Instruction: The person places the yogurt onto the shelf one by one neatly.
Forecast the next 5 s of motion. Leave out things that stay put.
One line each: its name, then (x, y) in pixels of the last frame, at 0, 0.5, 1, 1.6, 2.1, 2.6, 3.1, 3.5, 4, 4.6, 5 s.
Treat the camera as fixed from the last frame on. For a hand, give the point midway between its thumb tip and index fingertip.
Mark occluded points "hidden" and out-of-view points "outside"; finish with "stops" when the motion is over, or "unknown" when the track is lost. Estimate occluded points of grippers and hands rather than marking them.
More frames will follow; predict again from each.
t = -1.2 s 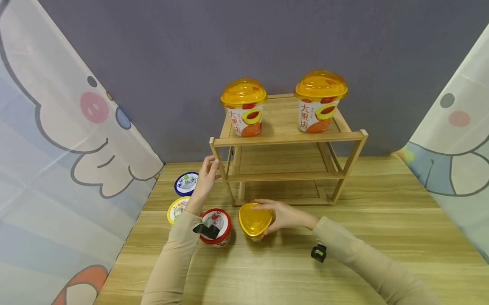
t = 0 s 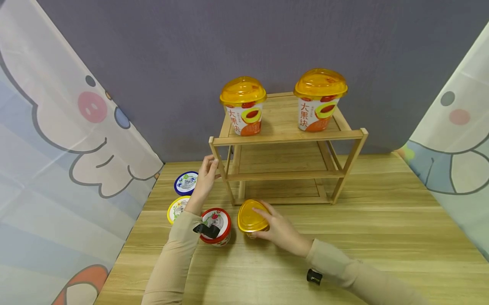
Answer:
peach yogurt cup with orange domed lid: (253, 219) (253, 218) (254, 218) (254, 218) (254, 219) (253, 218) (254, 218) (254, 218) (252, 218) (255, 208) (259, 197)
right hand: (251, 226) (251, 225) (252, 224) (252, 223) (252, 223) (250, 225) (250, 226) (251, 227) (251, 229) (255, 219) (259, 206)

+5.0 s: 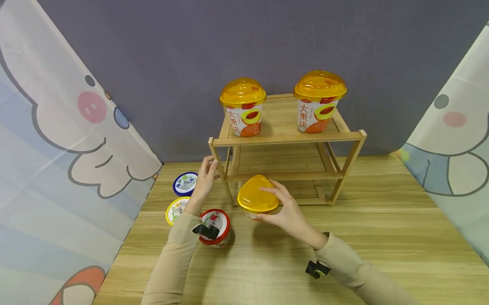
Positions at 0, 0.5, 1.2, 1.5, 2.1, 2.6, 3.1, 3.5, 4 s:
peach yogurt cup with orange domed lid: (258, 197) (259, 182) (254, 171) (253, 168) (252, 165) (251, 161) stops
right hand: (258, 207) (260, 188) (254, 172) (253, 167) (253, 160) (252, 156) (250, 149) stops

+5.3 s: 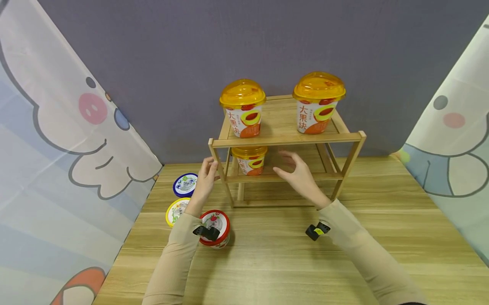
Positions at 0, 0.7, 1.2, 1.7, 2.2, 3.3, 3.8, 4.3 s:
left hand: (215, 162) (215, 161) (215, 162) (215, 162) (215, 162) (214, 161) (213, 166) (219, 192)
right hand: (277, 160) (312, 165) (344, 160) (366, 157) (365, 151) (357, 153) stops

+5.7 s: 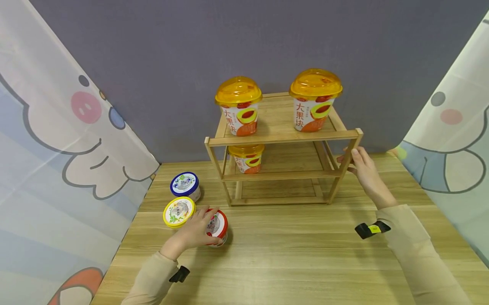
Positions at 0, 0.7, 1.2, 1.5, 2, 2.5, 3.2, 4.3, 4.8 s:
strawberry yogurt cup with red rim: (212, 228) (214, 226) (221, 221) (224, 218) (225, 217) (225, 217) (226, 217) (245, 204) (259, 198)
left hand: (218, 228) (219, 227) (225, 222) (229, 218) (228, 210) (224, 215) (225, 217) (245, 203) (260, 197)

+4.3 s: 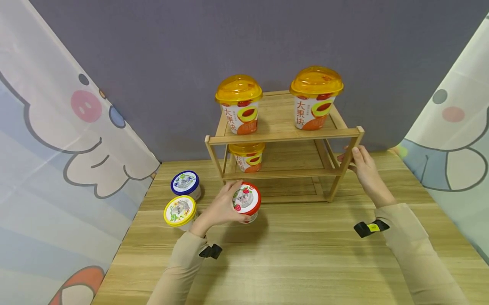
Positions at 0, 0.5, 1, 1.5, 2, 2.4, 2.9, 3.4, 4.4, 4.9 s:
strawberry yogurt cup with red rim: (245, 202) (260, 197) (274, 188) (287, 178) (299, 170) (304, 164) (304, 161) (303, 158) (300, 154) (302, 152)
left hand: (246, 202) (261, 196) (276, 188) (290, 177) (303, 167) (310, 162) (311, 157) (309, 152) (303, 150) (304, 145)

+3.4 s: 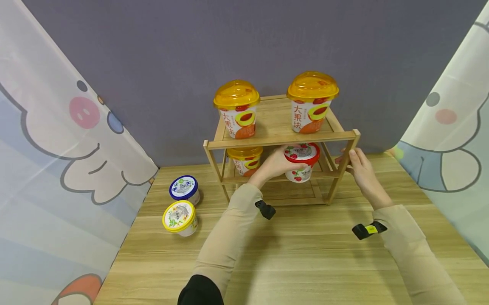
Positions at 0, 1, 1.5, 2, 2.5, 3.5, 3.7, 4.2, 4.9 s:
left hand: (307, 155) (301, 152) (302, 147) (302, 147) (303, 146) (294, 159) (291, 165) (280, 180) (239, 197)

